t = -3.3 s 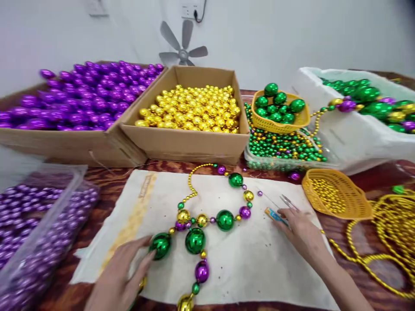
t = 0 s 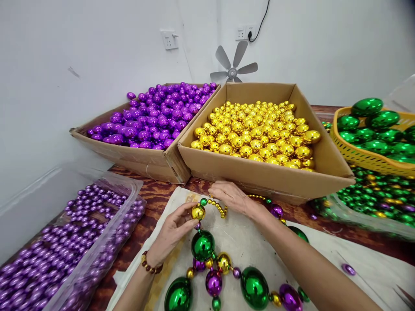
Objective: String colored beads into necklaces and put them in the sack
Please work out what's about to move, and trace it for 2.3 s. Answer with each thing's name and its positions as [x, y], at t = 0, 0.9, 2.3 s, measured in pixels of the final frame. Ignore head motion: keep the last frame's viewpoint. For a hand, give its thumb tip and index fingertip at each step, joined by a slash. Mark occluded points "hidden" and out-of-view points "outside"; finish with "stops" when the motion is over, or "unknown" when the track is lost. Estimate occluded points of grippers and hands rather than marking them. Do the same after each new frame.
right hand: [209, 190]/[217, 200] [210, 191]/[218, 200] [384, 267]/[379, 262]

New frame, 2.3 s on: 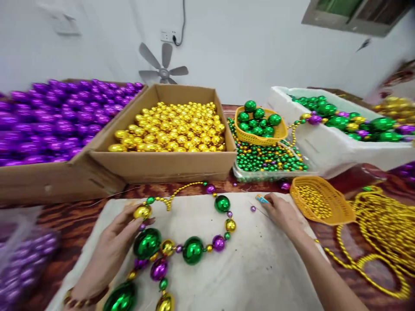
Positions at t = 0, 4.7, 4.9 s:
right hand: [266, 202]/[266, 201] outside outside

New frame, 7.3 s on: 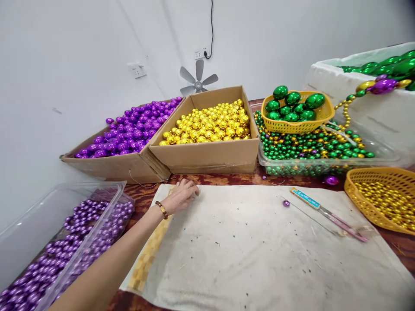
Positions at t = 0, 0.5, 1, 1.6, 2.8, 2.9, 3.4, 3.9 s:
thin white string: [185, 195] [194, 201] [202, 232] [236, 241] [250, 232] [255, 232] [255, 240] [246, 234]
left hand: [193, 199]/[198, 198] [200, 203]/[200, 204] [248, 237]/[247, 240] [339, 279]/[336, 280] [371, 298]/[373, 308] [373, 291]/[375, 295] [370, 282]/[369, 279] [340, 261]/[346, 276]

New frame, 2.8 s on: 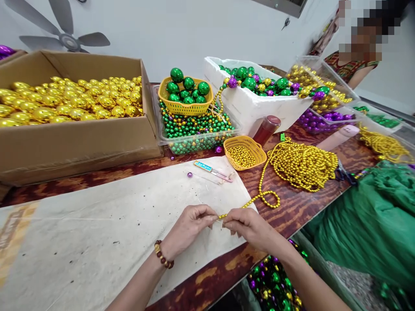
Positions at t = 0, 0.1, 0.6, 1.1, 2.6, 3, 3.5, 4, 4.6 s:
long gold bead strand: [300, 168] [299, 167] [299, 167] [300, 168] [307, 171] [309, 170] [311, 174] [304, 197] outside
thin white string: [133, 219] [137, 217] [140, 224] [134, 223] [116, 235] [95, 272] outside outside outside
left hand: [217, 217]/[219, 223] [217, 213]/[220, 215] [219, 208]/[220, 207] [209, 205]/[211, 212] [192, 201]/[194, 198] [198, 223]/[198, 235] [172, 256]/[158, 263] outside unknown
right hand: [227, 223]/[224, 231] [233, 216]/[229, 222] [222, 214]/[212, 199] [220, 204]/[214, 207] [200, 215]/[194, 216] [201, 229]/[199, 229] [248, 231]/[246, 226] [257, 293]/[258, 290] outside

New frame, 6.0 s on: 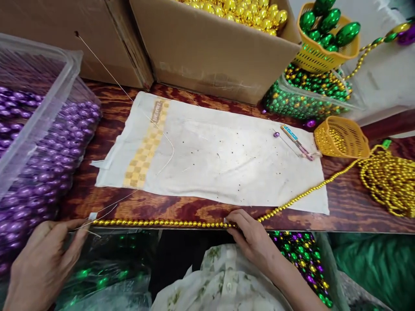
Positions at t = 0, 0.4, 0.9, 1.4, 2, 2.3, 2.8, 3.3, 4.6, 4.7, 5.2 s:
pink-handled thread snips: [303, 151] [303, 151] [303, 151] [303, 151] [303, 151] [303, 151] [303, 151] [303, 151] hidden hidden [301, 139]
long gold bead strand: [388, 180] [390, 180] [392, 180] outside outside outside [406, 180] stops
short gold bead strand: hidden hidden hidden [212, 192] [184, 124] stops
thin white string: hidden hidden hidden [171, 152] [250, 180] [245, 167] [262, 163] [255, 161] [338, 135] [321, 130] [252, 169]
right hand: [233, 228]/[224, 222] [231, 226]/[226, 227] [235, 226]/[230, 226] [273, 192]/[270, 193] unknown

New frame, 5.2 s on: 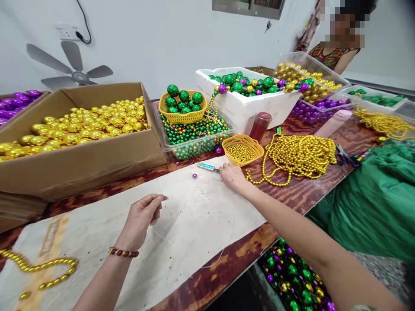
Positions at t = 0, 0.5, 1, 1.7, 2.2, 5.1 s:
pink-handled thread snips: [219, 171] [246, 165] [225, 197] [220, 198] [218, 198] [225, 195]
thin white string: [170, 242] [194, 260] [202, 234] [201, 232] [171, 238] [163, 243]
left hand: [165, 196]/[167, 199] [162, 196]/[158, 190] [203, 200]/[205, 200] [203, 200]/[205, 201] [184, 188]/[184, 189] [152, 242]/[159, 219]
right hand: [220, 175]/[222, 172] [246, 164]/[244, 170] [229, 201]/[227, 200] [224, 199]/[223, 199] [217, 200]/[214, 195] [218, 173]/[218, 176]

